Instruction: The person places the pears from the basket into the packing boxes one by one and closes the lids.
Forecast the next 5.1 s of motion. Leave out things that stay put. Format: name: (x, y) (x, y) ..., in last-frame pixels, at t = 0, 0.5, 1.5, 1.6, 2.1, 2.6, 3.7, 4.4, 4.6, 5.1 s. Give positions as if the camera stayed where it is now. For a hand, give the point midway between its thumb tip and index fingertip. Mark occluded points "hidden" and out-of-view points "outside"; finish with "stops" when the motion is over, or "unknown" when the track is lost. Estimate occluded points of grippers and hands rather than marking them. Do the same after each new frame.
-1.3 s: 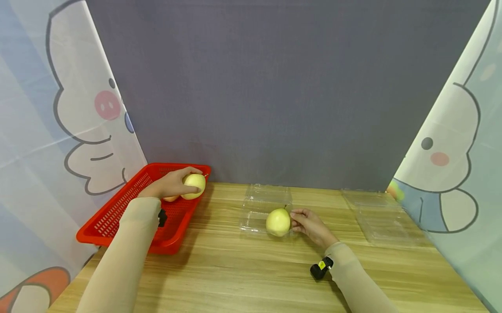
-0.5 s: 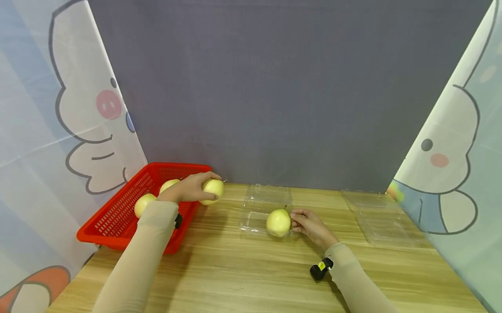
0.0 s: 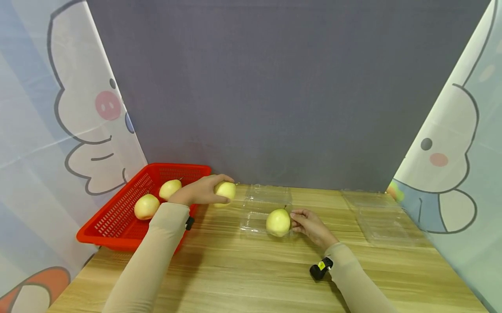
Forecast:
yellow pear: (224, 193) (236, 198) (256, 204) (256, 205) (259, 212) (260, 214) (258, 216) stops
left hand: (229, 194) (240, 201) (263, 206) (264, 207) (265, 214) (265, 217) (264, 217) (253, 199) (250, 197) (245, 197)

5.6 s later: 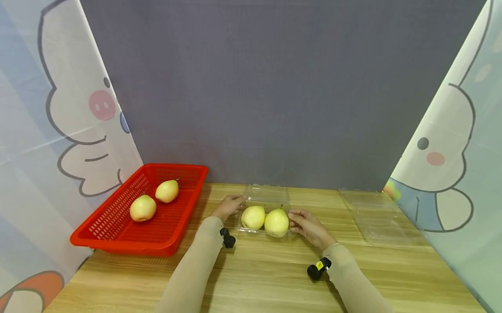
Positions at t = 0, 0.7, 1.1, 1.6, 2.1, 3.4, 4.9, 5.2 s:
left hand: (243, 199) (244, 199) (243, 198) (244, 194) (244, 193) (241, 186) (245, 191) (246, 193)

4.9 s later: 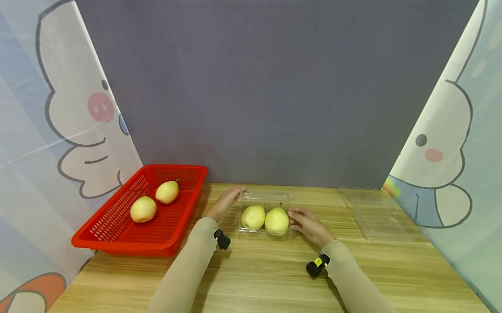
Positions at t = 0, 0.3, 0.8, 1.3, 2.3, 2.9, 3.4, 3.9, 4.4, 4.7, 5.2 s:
left hand: (244, 190) (245, 193) (248, 198) (247, 203) (247, 206) unknown
right hand: (289, 216) (289, 216) (290, 217) (290, 216) (291, 215) (294, 222) (293, 230) (289, 237) stops

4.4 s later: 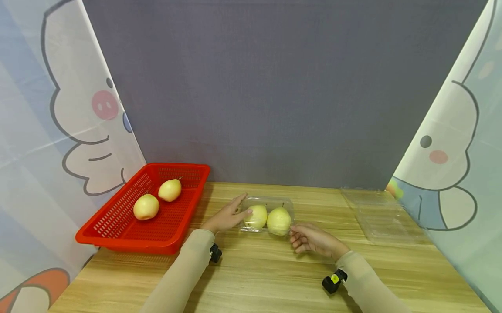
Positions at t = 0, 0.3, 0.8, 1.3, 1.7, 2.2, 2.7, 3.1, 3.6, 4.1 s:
left hand: (248, 204) (246, 204) (240, 211) (239, 223) stops

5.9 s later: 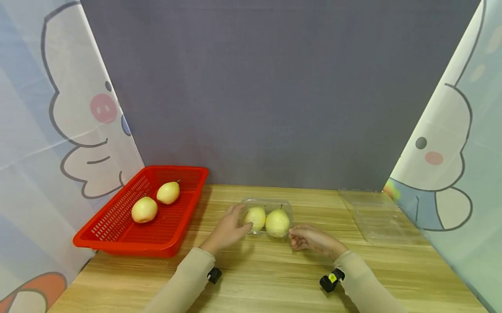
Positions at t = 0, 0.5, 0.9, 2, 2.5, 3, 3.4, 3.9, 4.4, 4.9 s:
yellow pear: (255, 218) (255, 218) (255, 218) (255, 218) (255, 218) (256, 218) (256, 218) (252, 215) (247, 212) (242, 208)
clear plastic clamshell box: (266, 217) (267, 218) (267, 217) (267, 217) (267, 217) (267, 217) (267, 217) (262, 215) (257, 211) (252, 207)
yellow pear: (277, 223) (277, 223) (277, 223) (277, 223) (277, 223) (277, 222) (277, 222) (273, 220) (268, 217) (262, 212)
left hand: (249, 217) (255, 218) (255, 220) (255, 220) (255, 220) (255, 220) (255, 220) (251, 218) (245, 214) (239, 210)
right hand: (290, 241) (290, 240) (291, 240) (283, 223) (278, 226) (276, 228) (276, 227) (272, 224) (266, 219) (260, 213)

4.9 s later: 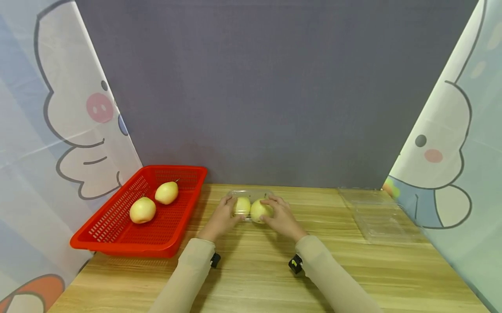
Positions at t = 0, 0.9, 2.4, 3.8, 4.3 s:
yellow pear: (242, 208) (235, 201) (226, 192) stops
clear plastic clamshell box: (251, 207) (244, 200) (235, 191) stops
yellow pear: (261, 211) (252, 204) (243, 194) stops
left hand: (238, 210) (230, 203) (220, 193) (224, 198) (228, 203)
right hand: (260, 213) (250, 205) (240, 195) (242, 197) (245, 201)

